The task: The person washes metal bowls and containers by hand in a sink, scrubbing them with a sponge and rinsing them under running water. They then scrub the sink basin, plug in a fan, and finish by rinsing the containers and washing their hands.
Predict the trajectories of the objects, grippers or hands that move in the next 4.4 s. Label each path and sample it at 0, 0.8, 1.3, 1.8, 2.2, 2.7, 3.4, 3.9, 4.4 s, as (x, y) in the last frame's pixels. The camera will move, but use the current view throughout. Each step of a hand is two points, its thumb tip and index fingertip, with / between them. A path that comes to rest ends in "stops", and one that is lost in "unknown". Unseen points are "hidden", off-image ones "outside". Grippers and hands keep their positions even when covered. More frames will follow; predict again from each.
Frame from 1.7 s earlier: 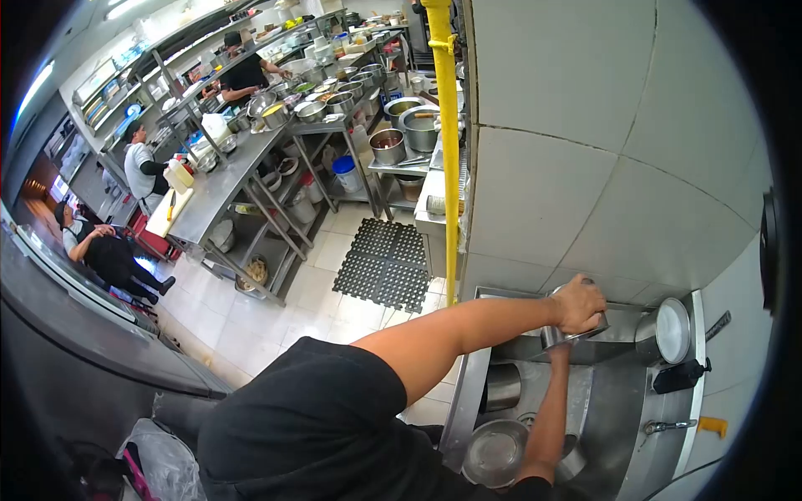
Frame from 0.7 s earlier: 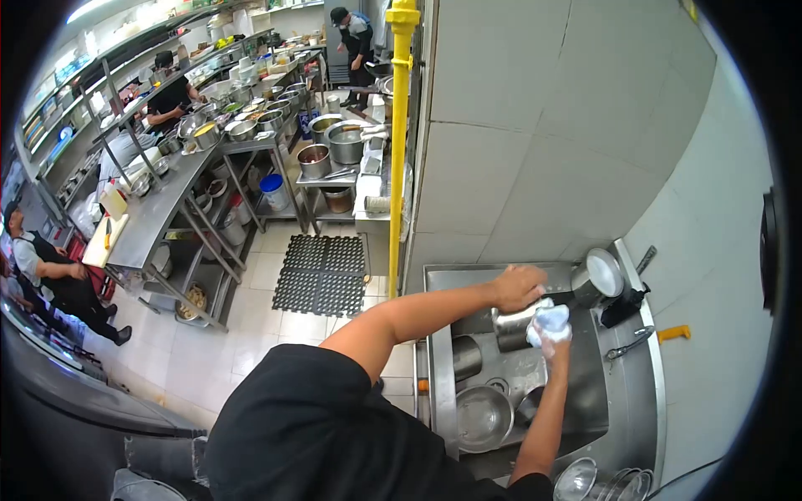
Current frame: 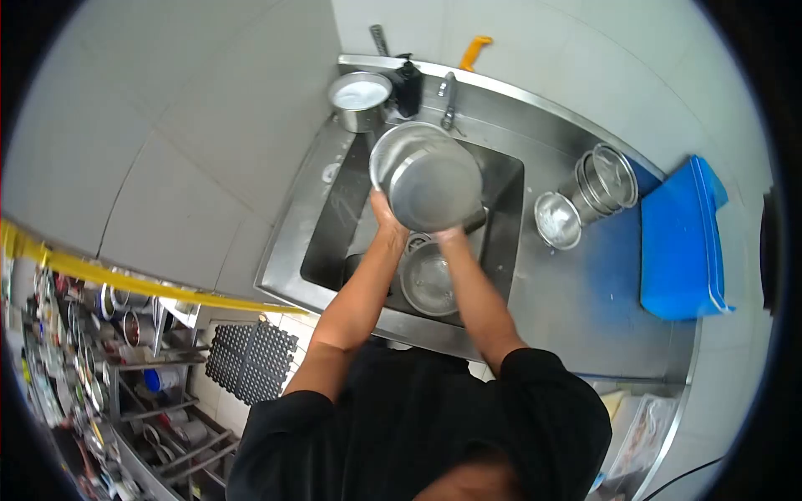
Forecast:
steel pot: (426, 178) (435, 186) (446, 218) (436, 195) (440, 178) (502, 166) (545, 149) stops
steel pot: (475, 219) (475, 219) (475, 219) (475, 219) (475, 219) (475, 219) (475, 219) (468, 206) (426, 184)
green and blue sponge: (417, 199) (467, 209) (481, 180) (476, 201) (464, 219) (502, 214) (540, 237) (520, 246) (445, 189)
left hand: (371, 176)/(392, 164) (402, 181)/(413, 176) (419, 179)/(421, 194) (454, 197)/(440, 188) (461, 189)/(445, 177) (521, 179)/(508, 160) (510, 164)/(507, 150) (458, 203)/(459, 207) (428, 181)/(427, 190)
right hand: (455, 184)/(439, 173) (453, 211)/(465, 198) (482, 180)/(471, 180) (466, 197)/(475, 190) (473, 201)/(458, 199) (502, 202)/(493, 203) (551, 235)/(537, 226) (519, 247)/(517, 241) (438, 194)/(446, 176)

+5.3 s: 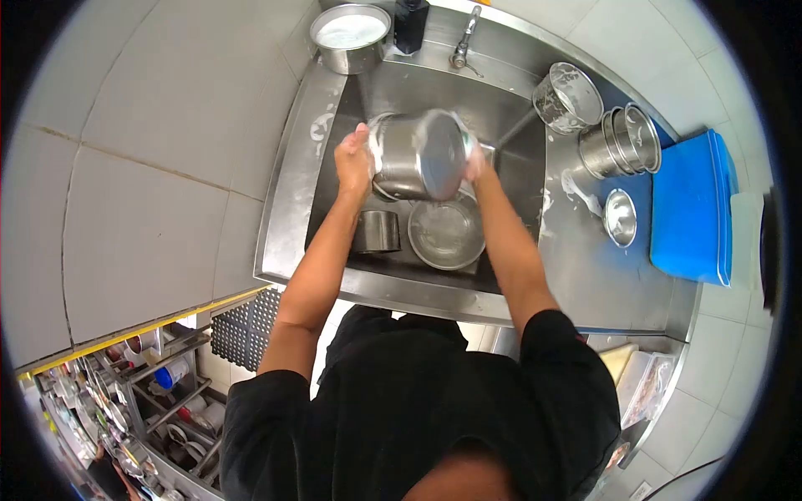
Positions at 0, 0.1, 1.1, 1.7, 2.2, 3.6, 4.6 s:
steel pot: (417, 155) (403, 134) (424, 140) (424, 147) (448, 155) (291, 178) (309, 154)
green and blue sponge: (466, 142) (450, 158) (451, 165) (463, 147) (441, 110) (373, 35) (361, 116)
left hand: (362, 127)/(372, 142) (348, 133)/(359, 138) (400, 126)/(386, 143) (377, 122)/(381, 133) (397, 132)/(391, 150) (347, 218)/(329, 206) (298, 136)/(305, 125)
right hand: (453, 125)/(434, 129) (447, 151)/(436, 150) (443, 161)/(440, 160) (451, 147)/(447, 141) (432, 117)/(417, 120) (362, 37)/(365, 26) (365, 118)/(356, 107)

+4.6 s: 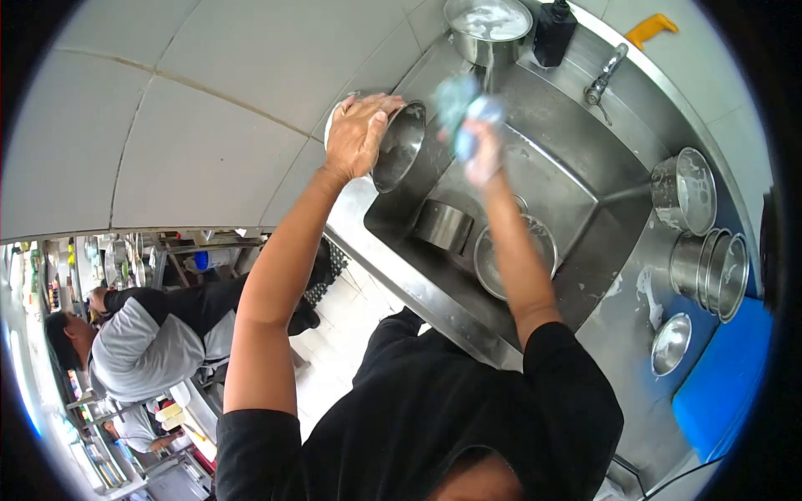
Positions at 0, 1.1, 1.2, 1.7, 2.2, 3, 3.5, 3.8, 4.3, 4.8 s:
steel pot: (380, 142) (386, 137) (389, 136) (385, 141) (386, 139) (402, 127) (403, 115) (405, 116) (399, 141) (398, 139)
green and blue sponge: (465, 114) (395, 144) (392, 164) (383, 173) (401, 149) (410, 121) (396, 134) (412, 134) (407, 148) (400, 146)
left hand: (383, 115)/(399, 104) (378, 115)/(395, 106) (381, 110)/(398, 103) (370, 119)/(388, 109) (379, 106)/(389, 103) (397, 100)/(407, 86) (395, 92)/(408, 81) (398, 112)/(402, 91) (401, 102)/(406, 96) unknown
right hand: (467, 119)/(464, 103) (383, 146)/(364, 138) (385, 171)/(380, 161) (378, 136)/(366, 123) (399, 157)/(395, 144) (402, 135)/(393, 121) (396, 107)/(376, 98) (407, 145)/(402, 129) (403, 153)/(399, 139) (374, 120)/(369, 112)

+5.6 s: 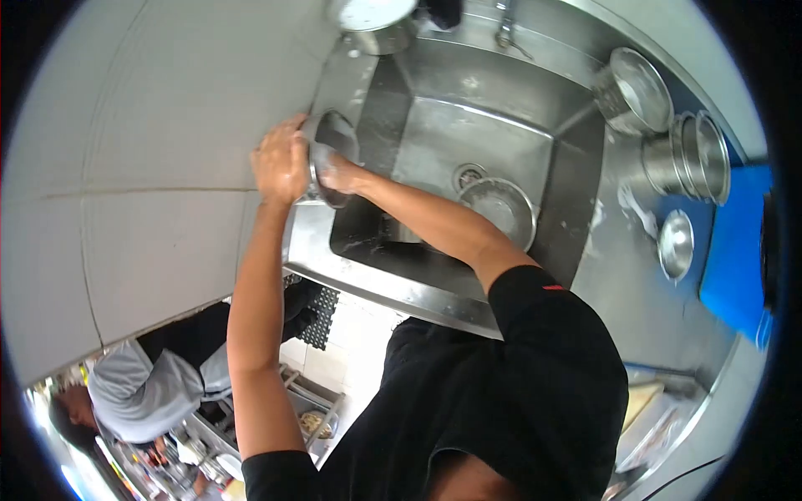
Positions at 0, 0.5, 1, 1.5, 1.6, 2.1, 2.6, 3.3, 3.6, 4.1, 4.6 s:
steel pot: (321, 158) (318, 169) (481, 155) (661, 196) (653, 195) (647, 203) stops
steel pot: (403, 230) (403, 230) (403, 230) (418, 225) (419, 222) (428, 177) (490, 110) (425, 121) (366, 114) (303, 144) (332, 133)
green and blue sponge: (321, 165) (326, 183) (538, 153) (638, 190) (645, 189) (508, 95) (538, 78) (488, 72) (422, 35) (370, 6) (413, 16)
left hand: (299, 135)/(301, 118) (299, 151)/(299, 128) (423, 173)/(425, 153) (418, 244)/(429, 205) (413, 251)/(433, 209) (407, 169)/(409, 150) (467, 90)/(466, 82) (408, 143)/(413, 140) (349, 153)/(348, 156) (300, 164)/(297, 164) (337, 107)/(333, 106)
right hand: (305, 171)/(293, 161) (325, 173)/(312, 179) (528, 161)/(522, 150) (628, 203)/(646, 201) (629, 193)/(647, 189) (519, 107)/(523, 90) (551, 85)/(549, 71) (497, 67)/(509, 56) (438, 41)/(439, 25) (370, 17)/(368, 9) (408, 25)/(408, 13)

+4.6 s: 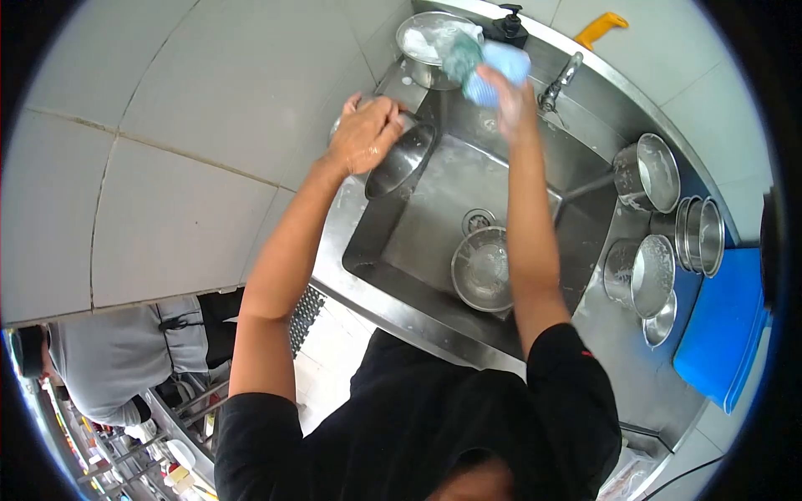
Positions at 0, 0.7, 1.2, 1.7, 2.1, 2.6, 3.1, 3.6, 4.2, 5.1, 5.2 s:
steel pot: (391, 150) (381, 135) (372, 132) (383, 126) (381, 135) (386, 129) (355, 174) (367, 153) stops
green and blue sponge: (486, 66) (386, 154) (389, 145) (391, 136) (378, 159) (387, 144) (365, 183) (375, 180) (389, 176) hidden hidden
left hand: (399, 127)/(393, 125) (381, 104)/(390, 98) (370, 122)/(380, 106) (382, 97)/(392, 93) (371, 117)/(383, 105) (374, 121)/(380, 107) (353, 178)/(354, 149) (366, 130)/(371, 116) (364, 121)/(366, 113) stops
right hand: (480, 73)/(481, 62) (370, 155)/(364, 149) (358, 131)/(342, 130) (376, 148)/(377, 134) (359, 130)/(346, 128) (382, 153)/(376, 136) (357, 181)/(345, 180) (357, 163)/(356, 150) (387, 170)/(374, 167) (356, 149)/(345, 143) (352, 159)/(345, 153)

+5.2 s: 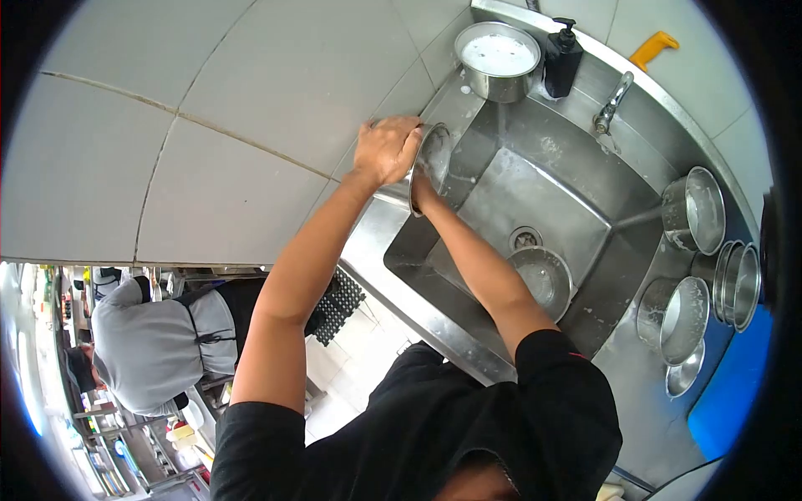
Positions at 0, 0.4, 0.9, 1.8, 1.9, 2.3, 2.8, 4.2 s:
steel pot: (414, 167) (412, 166) (420, 165) (489, 245) (514, 264) (603, 282) (581, 295) (550, 214)
green and blue sponge: hidden hidden hidden (517, 212) (546, 222) (662, 273) (621, 229) (581, 224)
left hand: (416, 133)/(418, 124) (419, 134)/(421, 125) (420, 133)/(428, 127) (468, 191)/(474, 176) (517, 192)/(509, 187) (585, 205)/(590, 223) (587, 227)/(588, 242) (553, 214)/(550, 202)
right hand: (402, 164)/(397, 157) (398, 175)/(402, 162) (406, 154)/(404, 146) (507, 216)/(513, 195) (533, 233)/(544, 210) (656, 277)/(652, 255) (615, 248)/(609, 231) (579, 214)/(582, 207)

